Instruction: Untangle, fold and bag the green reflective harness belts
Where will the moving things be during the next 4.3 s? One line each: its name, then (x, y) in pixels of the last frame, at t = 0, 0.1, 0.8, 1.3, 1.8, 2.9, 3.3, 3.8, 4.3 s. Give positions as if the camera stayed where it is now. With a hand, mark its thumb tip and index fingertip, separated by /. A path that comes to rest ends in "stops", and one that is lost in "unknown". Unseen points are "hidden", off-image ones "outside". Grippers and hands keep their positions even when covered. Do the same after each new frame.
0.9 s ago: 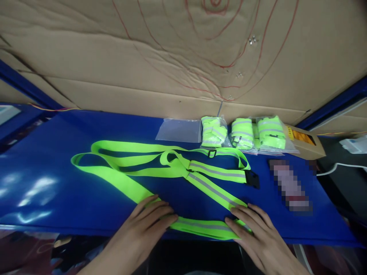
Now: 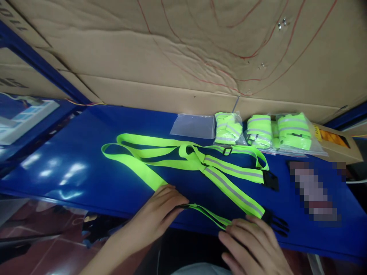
green reflective harness belt: (192, 168) (192, 168) (186, 164) (191, 165) (197, 170) (200, 173) (181, 175) (179, 172) (186, 175)
left hand: (181, 208)/(188, 205) (181, 208)/(188, 206) (168, 206)/(177, 209) (178, 237)/(186, 208) (195, 217)/(206, 194) (183, 162)/(190, 146) (165, 147)/(178, 147) (162, 147)/(173, 143) (180, 167)/(186, 156)
right hand: (230, 250)/(220, 239) (209, 250)/(198, 241) (209, 227)/(199, 214) (249, 251)/(244, 227) (274, 235)/(262, 217) (234, 200)/(227, 184) (192, 169)/(186, 168) (198, 169)/(189, 167) (196, 173)/(191, 171)

